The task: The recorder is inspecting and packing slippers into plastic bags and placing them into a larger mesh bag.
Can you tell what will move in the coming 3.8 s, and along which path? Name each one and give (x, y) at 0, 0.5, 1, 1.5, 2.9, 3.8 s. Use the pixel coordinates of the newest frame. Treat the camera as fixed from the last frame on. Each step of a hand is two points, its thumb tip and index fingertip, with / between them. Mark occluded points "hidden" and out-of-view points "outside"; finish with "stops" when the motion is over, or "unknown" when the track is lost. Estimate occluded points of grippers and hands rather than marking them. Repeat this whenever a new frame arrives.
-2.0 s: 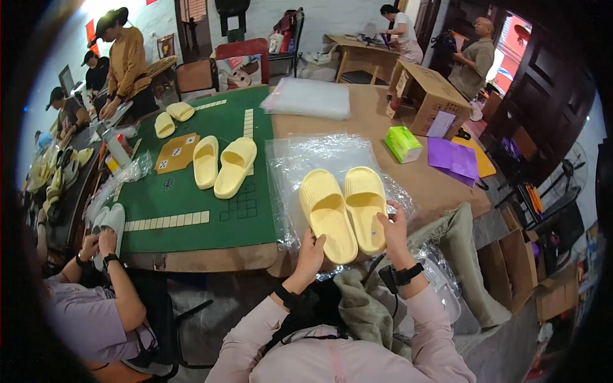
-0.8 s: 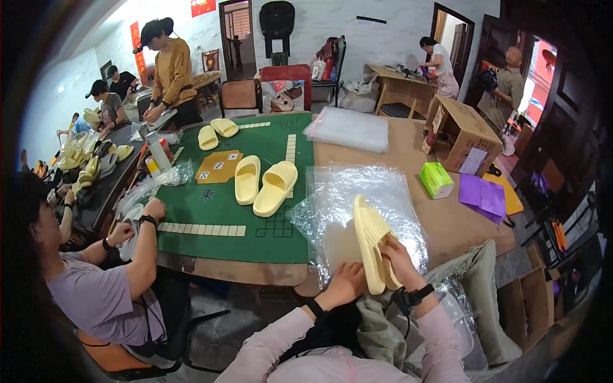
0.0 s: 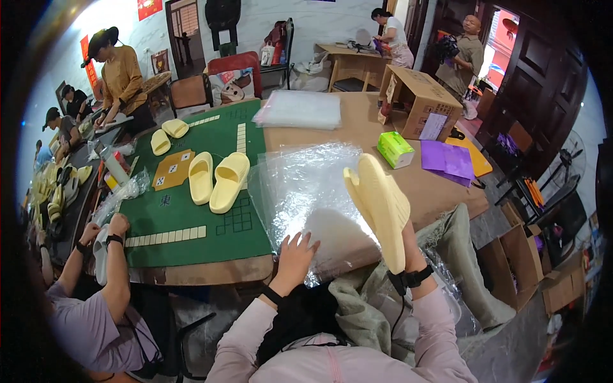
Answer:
pair of yellow slippers: (380, 206) (334, 267) (337, 278) (342, 271) (326, 213) (440, 227)
clear plastic bag: (316, 206) (325, 198) (327, 196) (328, 195) (333, 209) (461, 226)
left hand: (313, 260)/(317, 242) (309, 268)/(308, 252) (296, 234)/(297, 230) (305, 238)/(305, 232) (340, 256)/(353, 253) (316, 280)/(325, 261)
right hand: (390, 215)/(381, 209) (349, 269)/(337, 257) (351, 285)/(342, 277) (354, 279)/(350, 271) (339, 255)/(332, 237) (492, 245)/(485, 240)

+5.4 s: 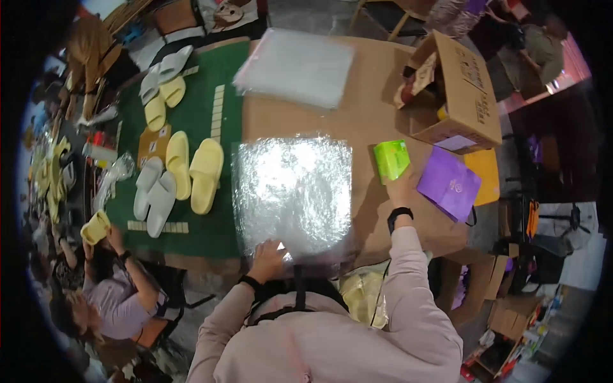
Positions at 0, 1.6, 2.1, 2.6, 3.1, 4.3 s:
green tissue pack: (392, 160) (311, 217) stops
large gray-green woven sack: (362, 282) (361, 294) (362, 309) (372, 320) (386, 343) (365, 314)
blue padded chair: (328, 382) (328, 382) (328, 382) (328, 382) (328, 382) (287, 361)
left hand: (282, 263)/(286, 251) (329, 285)/(330, 271) (330, 298)/(339, 300) (303, 284)/(311, 284) (363, 301)/(372, 305) (334, 266)/(349, 262)
right hand: (383, 175)/(407, 163) (320, 316)/(318, 315) (342, 375)/(340, 371) (361, 382)/(361, 379) outside outside

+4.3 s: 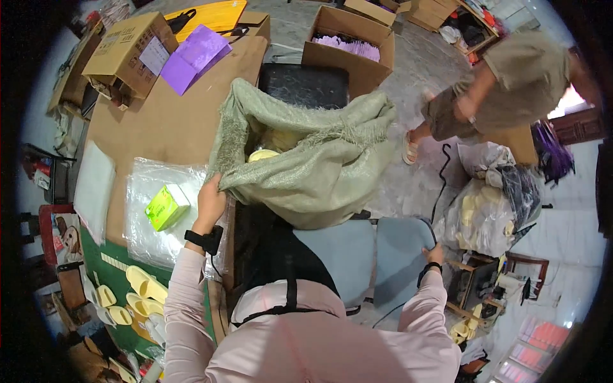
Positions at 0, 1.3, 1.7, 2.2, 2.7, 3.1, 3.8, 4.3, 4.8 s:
large gray-green woven sack: (306, 163) (309, 151) (311, 154) (289, 157) (279, 147) (295, 141) (296, 154) (291, 146) (294, 144)
blue padded chair: (388, 259) (379, 248) stops
left hand: (218, 192)/(221, 175) (231, 210)/(239, 200) (235, 226)/(237, 224) (233, 231)/(233, 227) (245, 209)/(231, 208) (246, 124)/(241, 107) (235, 156)/(238, 152) (223, 102)/(223, 100) (226, 90)/(229, 89)
right hand: (423, 250)/(437, 243) (401, 205)/(398, 199) (409, 193)/(410, 190) (295, 122)/(298, 110) (283, 86)/(287, 88) (282, 95)/(285, 93) (361, 132)/(364, 125) (376, 118)/(387, 107) (387, 105)/(387, 112)

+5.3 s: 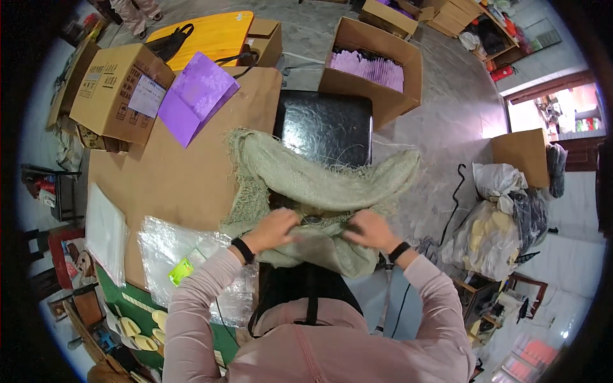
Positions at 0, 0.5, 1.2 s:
large gray-green woven sack: (316, 206) (320, 209) (313, 218)
left hand: (295, 232)/(293, 218) (289, 293)/(292, 284) (268, 287)/(276, 272)
right hand: (353, 230)/(358, 216) (372, 277)/(367, 267) (353, 261)/(351, 255)

